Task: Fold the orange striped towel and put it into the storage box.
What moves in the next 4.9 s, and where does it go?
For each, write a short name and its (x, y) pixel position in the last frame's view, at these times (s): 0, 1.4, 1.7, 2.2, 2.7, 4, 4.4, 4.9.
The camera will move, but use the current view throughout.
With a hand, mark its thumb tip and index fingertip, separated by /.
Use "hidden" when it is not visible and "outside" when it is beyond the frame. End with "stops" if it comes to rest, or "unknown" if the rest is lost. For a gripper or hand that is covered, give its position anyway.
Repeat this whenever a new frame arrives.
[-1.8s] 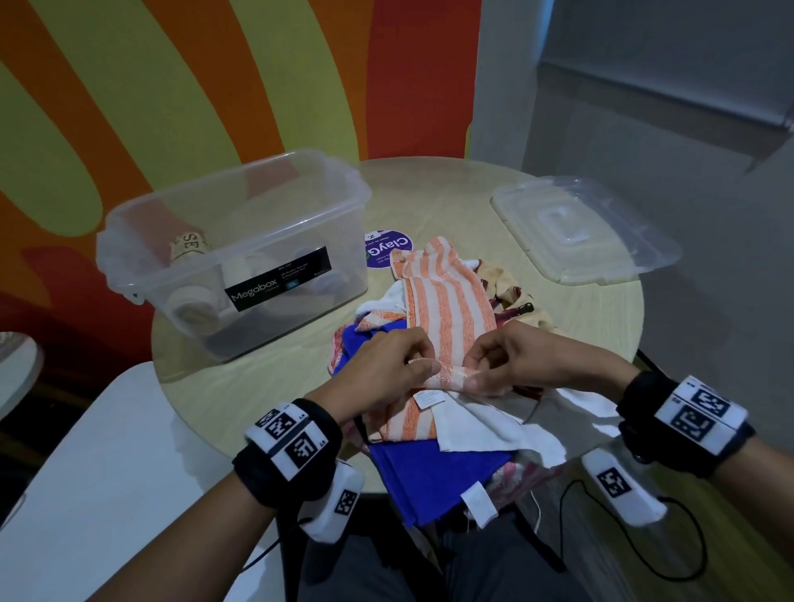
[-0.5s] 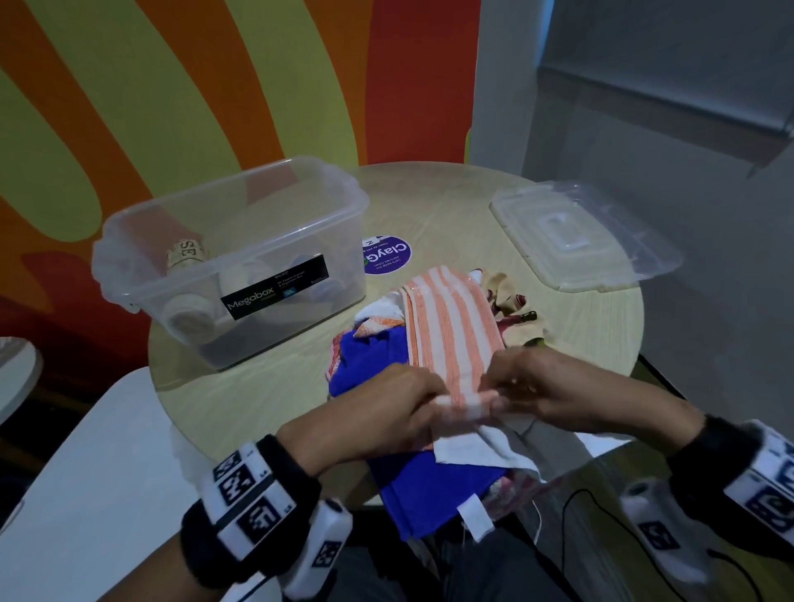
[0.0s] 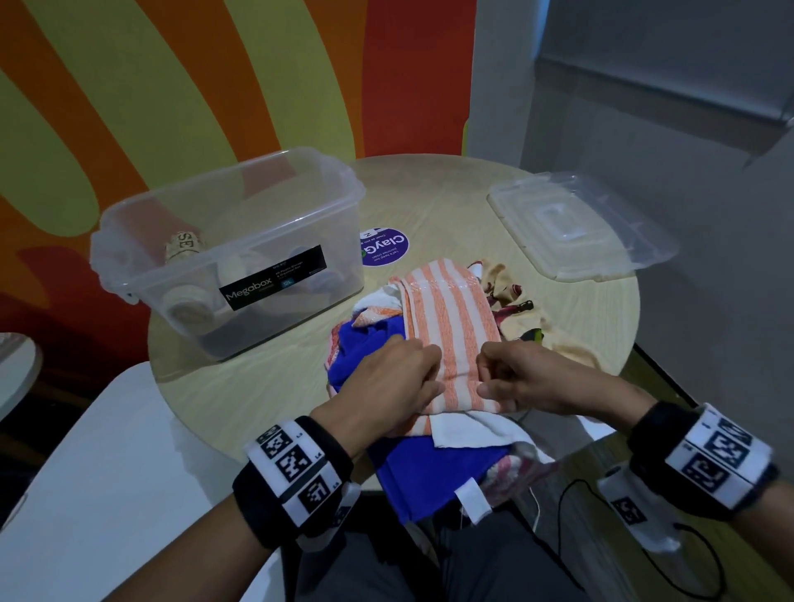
orange striped towel: (449, 335) (445, 327) (446, 320) (448, 337) (449, 318) (456, 326) (460, 332) (456, 342)
left hand: (446, 380)/(431, 375) (443, 358)/(441, 364) (454, 367)/(439, 350) (437, 373)/(432, 375) (455, 361)/(435, 361) (447, 336)/(451, 334) (457, 348)/(452, 329) (443, 334)/(445, 328)
right hand: (477, 388)/(495, 385) (463, 375)/(472, 362) (471, 361)/(463, 351) (472, 373)/(473, 369) (466, 368)/(456, 363) (476, 348)/(483, 349) (491, 336)/(474, 330) (481, 370)/(482, 359)

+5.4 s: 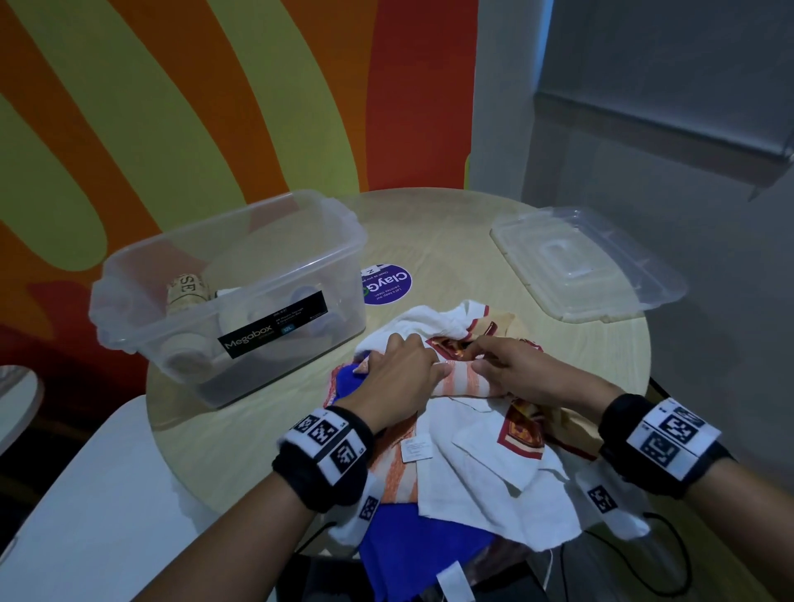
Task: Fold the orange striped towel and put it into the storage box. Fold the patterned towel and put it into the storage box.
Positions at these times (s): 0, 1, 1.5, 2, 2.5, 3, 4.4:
orange striped towel: (460, 379) (379, 267) (236, 244) (211, 292) stops
wine-bottle patterned towel: (490, 434) (490, 434) (490, 434) (490, 434) (490, 434) (490, 434) (493, 380)
left hand: (435, 367)/(432, 380) (359, 294)/(360, 275) (169, 263)/(159, 247) (148, 320)/(112, 311) (158, 294)/(145, 296) (302, 279)/(301, 282) (439, 304)/(451, 282)
right hand: (472, 360)/(464, 361) (365, 284)/(381, 258) (239, 233)/(244, 219) (219, 299)/(221, 307) (218, 274)/(214, 284) (327, 299)/(331, 308) (461, 295)/(488, 310)

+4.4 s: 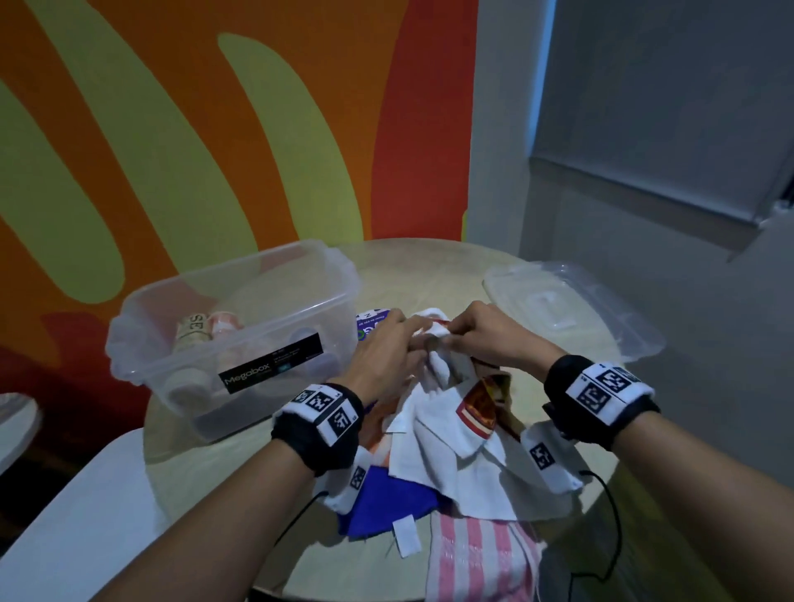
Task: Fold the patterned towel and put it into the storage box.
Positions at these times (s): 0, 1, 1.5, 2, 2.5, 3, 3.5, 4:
wine-bottle patterned towel: (465, 422) (462, 326) (415, 287) (426, 292) (410, 294) (416, 297) (436, 309) (435, 312)
left hand: (426, 349)/(437, 329) (434, 298)/(430, 286) (386, 220)/(385, 185) (420, 207)/(418, 208) (302, 191)/(293, 206) (225, 154)/(234, 146) (392, 125)/(395, 122) (385, 123)/(384, 125)
right hand: (445, 341)/(468, 356) (431, 242)/(466, 226) (413, 177)/(434, 180) (408, 123)/(414, 130) (509, 157)/(527, 182) (508, 141)/(498, 160) (410, 134)/(413, 128) (400, 142)/(419, 137)

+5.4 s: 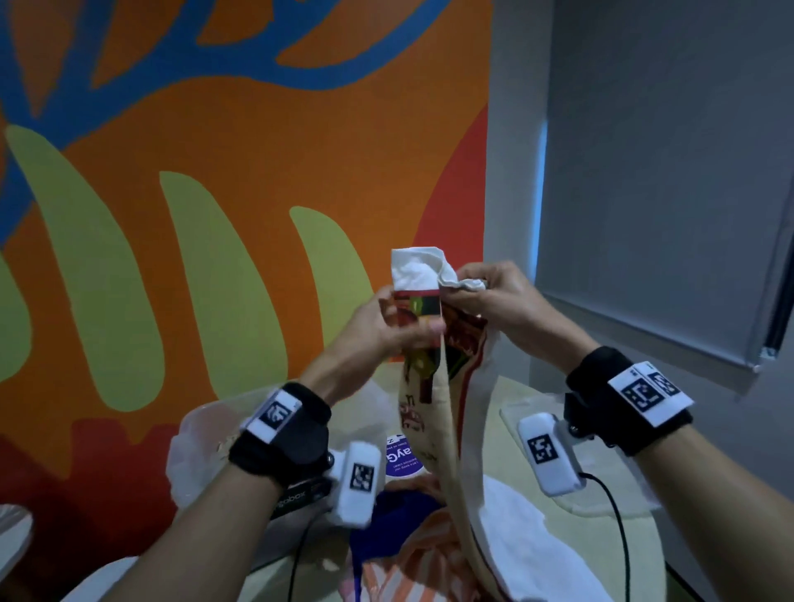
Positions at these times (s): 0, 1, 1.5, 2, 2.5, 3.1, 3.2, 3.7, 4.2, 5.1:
wine-bottle patterned towel: (453, 422) (474, 455) (537, 409) (550, 429) (547, 452) (442, 423) (440, 428) (424, 421) outside (443, 587)
left hand: (444, 325)/(431, 299) (446, 346)/(450, 333) (477, 450)/(486, 455) (528, 497)/(547, 497) (535, 489)/(539, 489) (390, 406)/(399, 404) (349, 444)/(357, 444) (249, 418)/(268, 414) (254, 561)/(250, 574) (333, 450)/(350, 437)
right hand: (439, 290)/(451, 303) (460, 315)/(487, 327) (561, 233)/(560, 241) (552, 282)/(554, 291) (529, 332)/(546, 348) (520, 364)/(536, 371) (555, 356)/(566, 362) (599, 344)/(603, 344) (536, 479)/(541, 465) (539, 414)/(523, 414)

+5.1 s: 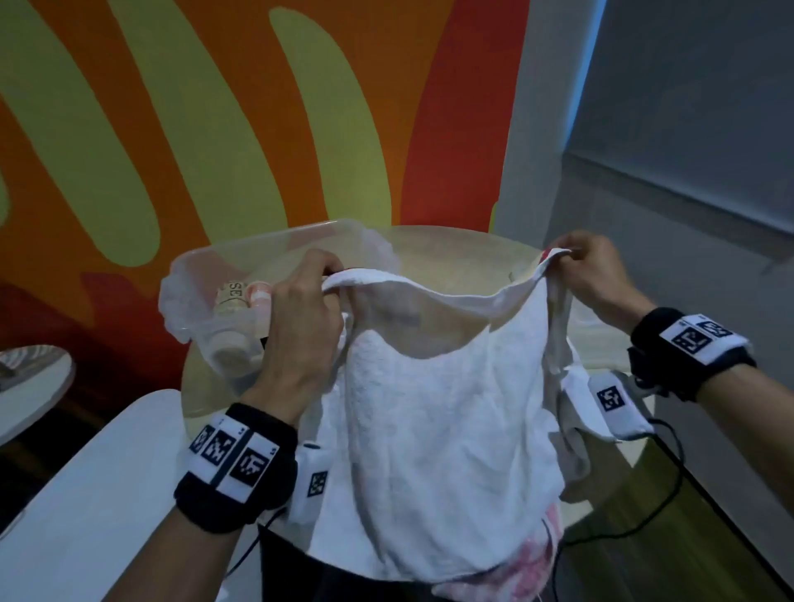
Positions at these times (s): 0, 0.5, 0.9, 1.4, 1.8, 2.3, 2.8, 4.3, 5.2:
wine-bottle patterned towel: (440, 416) (452, 486) (433, 483) (458, 439) (463, 405) (457, 412) (466, 396) (461, 313) (496, 233)
left hand: (327, 287)/(346, 274) (309, 483)/(313, 478) (400, 354)/(398, 342) (358, 456)/(361, 441) (394, 314)/(403, 308) (386, 301)/(401, 313) (408, 283)/(414, 274) (382, 163)/(389, 153) (349, 0)/outside
right hand: (561, 266)/(542, 266) (609, 369)/(607, 369) (393, 390)/(398, 374) (459, 254)/(472, 280) (407, 297)/(393, 307) (413, 312)/(407, 310) (426, 305)/(403, 282) (500, 211)/(490, 200) outside

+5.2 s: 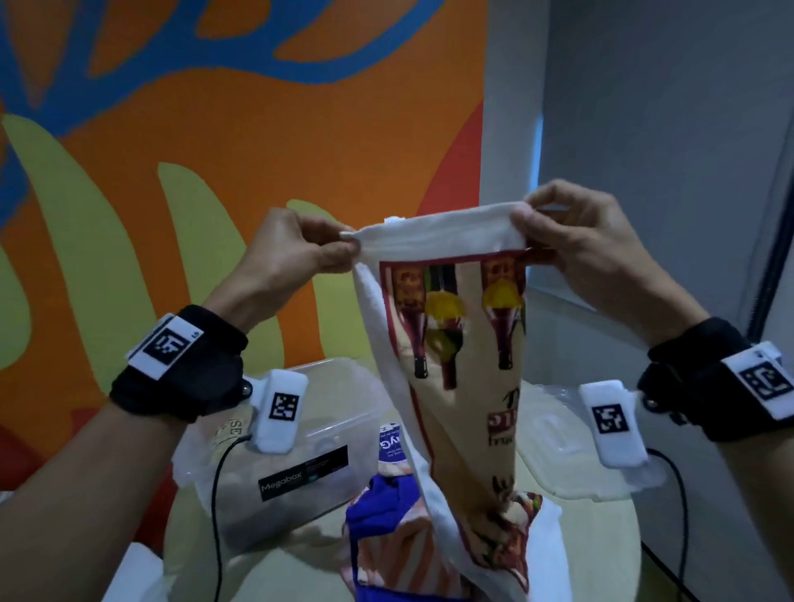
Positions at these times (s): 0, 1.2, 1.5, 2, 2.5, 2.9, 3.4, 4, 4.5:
wine-bottle patterned towel: (459, 391) (461, 453) (477, 482) (478, 437) (464, 481) (459, 458) (455, 479) (461, 500) (458, 519)
left hand: (355, 247)/(356, 241) (424, 411)/(436, 388) (423, 401)/(453, 409) (431, 390)/(459, 393) (438, 433)/(447, 434) (448, 467)/(452, 456) (424, 462)/(420, 452) (420, 470)/(409, 465) (425, 539)/(418, 507)
right hand: (517, 210)/(520, 214) (491, 417)/(469, 420) (492, 427)/(479, 430) (509, 356)/(481, 362) (467, 438)/(457, 435) (462, 447)/(453, 457) (494, 432)/(490, 452) (493, 463)/(496, 487) (487, 553)/(500, 535)

